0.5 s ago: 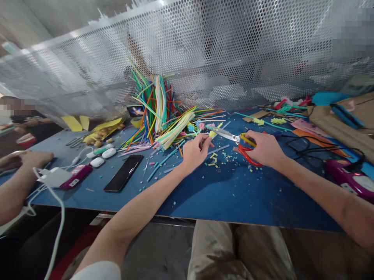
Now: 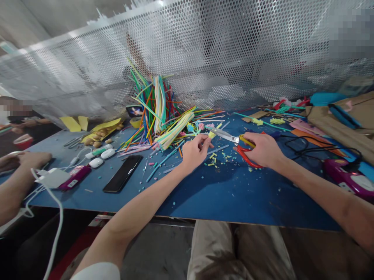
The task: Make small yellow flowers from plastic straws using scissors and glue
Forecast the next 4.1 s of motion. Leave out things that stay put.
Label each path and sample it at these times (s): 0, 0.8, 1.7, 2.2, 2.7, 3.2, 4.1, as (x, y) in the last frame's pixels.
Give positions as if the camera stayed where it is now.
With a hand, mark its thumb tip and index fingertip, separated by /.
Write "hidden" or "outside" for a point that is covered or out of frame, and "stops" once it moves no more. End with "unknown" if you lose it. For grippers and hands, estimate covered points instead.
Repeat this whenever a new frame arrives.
scissors with red and yellow handles: (237, 140) (246, 128) (236, 147) stops
small yellow straw flower on a stem: (212, 135) (214, 133) (221, 141) (225, 145) (225, 145) (226, 145) (227, 147)
left hand: (210, 139)/(210, 142) (210, 139)/(209, 139) (215, 144)/(215, 142) (218, 147)/(219, 145) stops
right hand: (238, 149)/(249, 148) (242, 139)/(253, 138) (243, 147)/(241, 140) (237, 146)/(233, 147) (240, 144)/(236, 142) (238, 146)/(236, 147) (236, 151)/(233, 146)

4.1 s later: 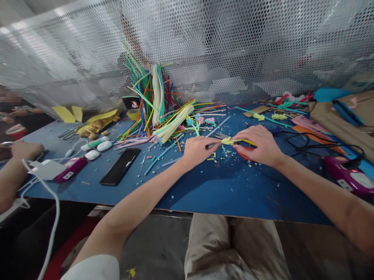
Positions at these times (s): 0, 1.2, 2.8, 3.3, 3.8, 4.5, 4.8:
blue hot glue gun: (275, 131) (275, 131) hidden (266, 133) (267, 131) (269, 127) (281, 131)

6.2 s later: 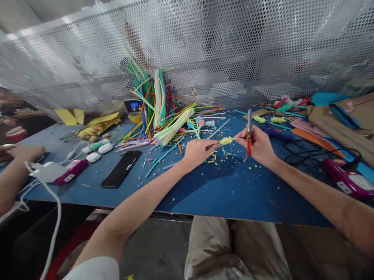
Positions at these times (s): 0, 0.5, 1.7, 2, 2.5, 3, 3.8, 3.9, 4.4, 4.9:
scissors with red and yellow handles: (250, 130) (248, 128) (240, 137) (240, 137) (240, 137) (241, 137) (241, 137) (242, 137) (246, 131) (239, 142)
small yellow straw flower on a stem: (226, 141) (220, 134) (213, 127) (212, 128) (212, 129) (212, 129) (212, 129) (213, 129) (218, 131) (226, 142)
left hand: (218, 145)/(219, 143) (213, 139)/(215, 141) (208, 134)/(209, 136) (209, 134)/(209, 137) (209, 135)/(210, 136) (209, 135)/(210, 137) (209, 135)/(210, 138) (210, 135)/(210, 138) (212, 137)/(212, 136) (219, 145)/(220, 143)
right hand: (236, 140)/(243, 137) (237, 141)/(244, 138) (238, 145)/(244, 141) (238, 145)/(244, 142) (238, 144)/(244, 142) (240, 144)/(244, 141) (242, 145)/(252, 146) (243, 144)/(253, 146) (244, 139)/(253, 141) (241, 143)/(238, 137)

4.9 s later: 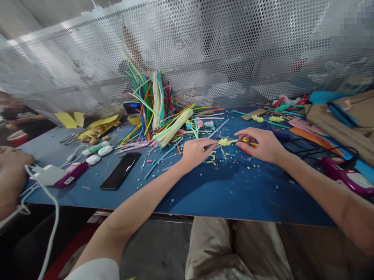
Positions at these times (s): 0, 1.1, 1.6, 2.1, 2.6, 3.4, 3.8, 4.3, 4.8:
blue hot glue gun: (279, 135) (279, 135) (279, 135) (279, 135) (279, 135) (267, 127) (278, 110) (254, 139) (255, 144)
right hand: (239, 143)/(236, 137) (234, 146)/(232, 144) (235, 144)/(232, 146) (237, 141)/(234, 142) (236, 142)/(233, 141) (272, 134)/(278, 125) (268, 119)/(276, 116) (244, 146)/(247, 144) (247, 155)/(252, 152)

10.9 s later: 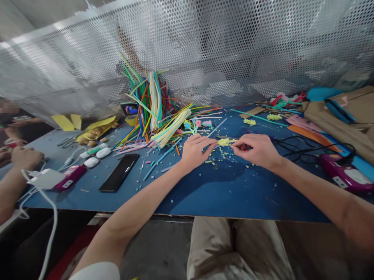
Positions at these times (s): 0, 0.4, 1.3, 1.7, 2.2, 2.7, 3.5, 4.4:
right hand: (235, 146)/(234, 150) (236, 145)/(236, 148) (236, 144)/(238, 147) (236, 144)/(238, 146) (237, 141)/(235, 141) (236, 140)/(236, 139) (234, 145)/(233, 144) (236, 141)/(236, 142)

